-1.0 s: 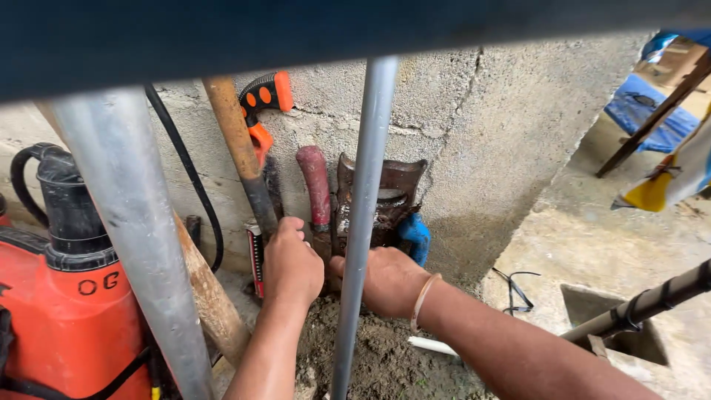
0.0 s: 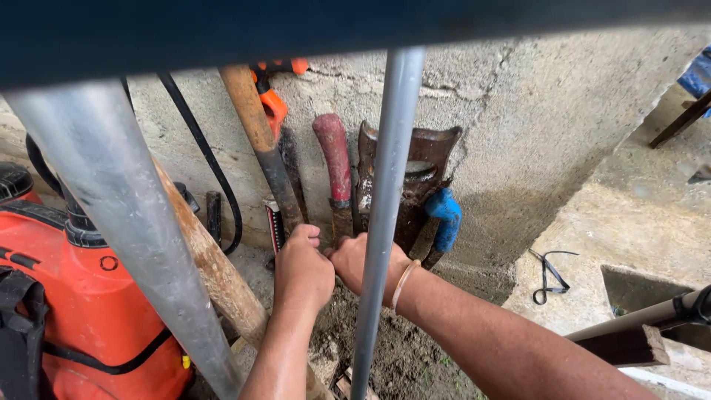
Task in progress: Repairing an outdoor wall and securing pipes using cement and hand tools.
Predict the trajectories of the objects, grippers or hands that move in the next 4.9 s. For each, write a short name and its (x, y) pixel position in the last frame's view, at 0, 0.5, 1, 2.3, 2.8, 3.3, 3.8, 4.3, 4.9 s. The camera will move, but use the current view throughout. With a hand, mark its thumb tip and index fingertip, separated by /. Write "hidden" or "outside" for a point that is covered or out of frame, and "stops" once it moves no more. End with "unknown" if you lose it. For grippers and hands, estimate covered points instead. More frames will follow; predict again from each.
short flat wooden stick: (353, 386) (353, 386) (353, 386) outside (469, 303) (425, 339) (471, 288) (473, 289) (516, 314)
short flat wooden stick: (344, 390) (344, 390) (344, 390) hidden (484, 332) (415, 341) (484, 307) (485, 298) (489, 289)
left hand: (313, 257)/(315, 231) (319, 284)/(323, 263) (326, 322)/(326, 287) (325, 267)/(332, 270) (262, 268)/(288, 240) unknown
right hand: (353, 275)/(351, 272) (356, 281)/(345, 271) (353, 276)/(331, 256) outside (472, 337)/(470, 333) (432, 377)/(426, 334) (483, 311)/(487, 305) (480, 309)/(485, 304) (484, 324)/(483, 321)

